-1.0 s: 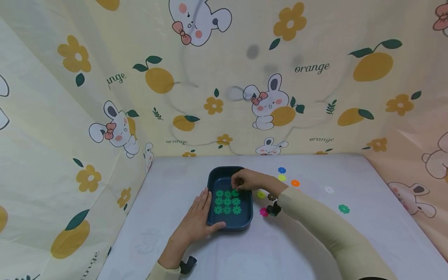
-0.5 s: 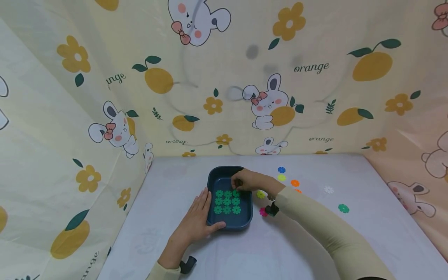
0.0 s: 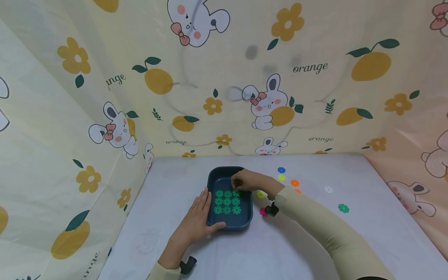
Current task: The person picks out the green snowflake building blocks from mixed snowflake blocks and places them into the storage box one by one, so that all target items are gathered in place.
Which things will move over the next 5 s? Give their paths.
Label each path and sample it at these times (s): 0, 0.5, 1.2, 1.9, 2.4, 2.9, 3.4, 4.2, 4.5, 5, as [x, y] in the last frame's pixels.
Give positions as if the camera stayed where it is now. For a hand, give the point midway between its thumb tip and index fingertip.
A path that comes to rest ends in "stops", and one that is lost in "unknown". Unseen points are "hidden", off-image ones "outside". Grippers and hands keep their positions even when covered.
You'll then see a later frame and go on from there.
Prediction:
green snowflake block: [344, 208] [344, 208] [344, 208] [344, 208] [344, 208] [343, 207] [342, 207] [312, 197] [294, 192] [266, 186]
right hand: [239, 190] [239, 187] [268, 184] [314, 189] [337, 200] [348, 207] [348, 207] [318, 196] [300, 191] [272, 184]

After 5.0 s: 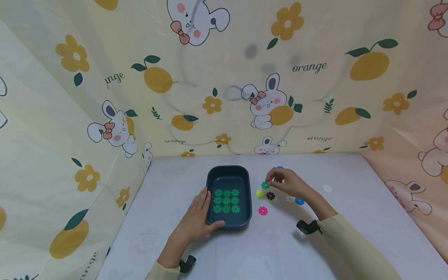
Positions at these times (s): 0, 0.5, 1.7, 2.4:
green snowflake block: [265, 185] [244, 178] [234, 184] [235, 185]
right hand: [271, 183] [249, 175] [238, 181] [238, 182]

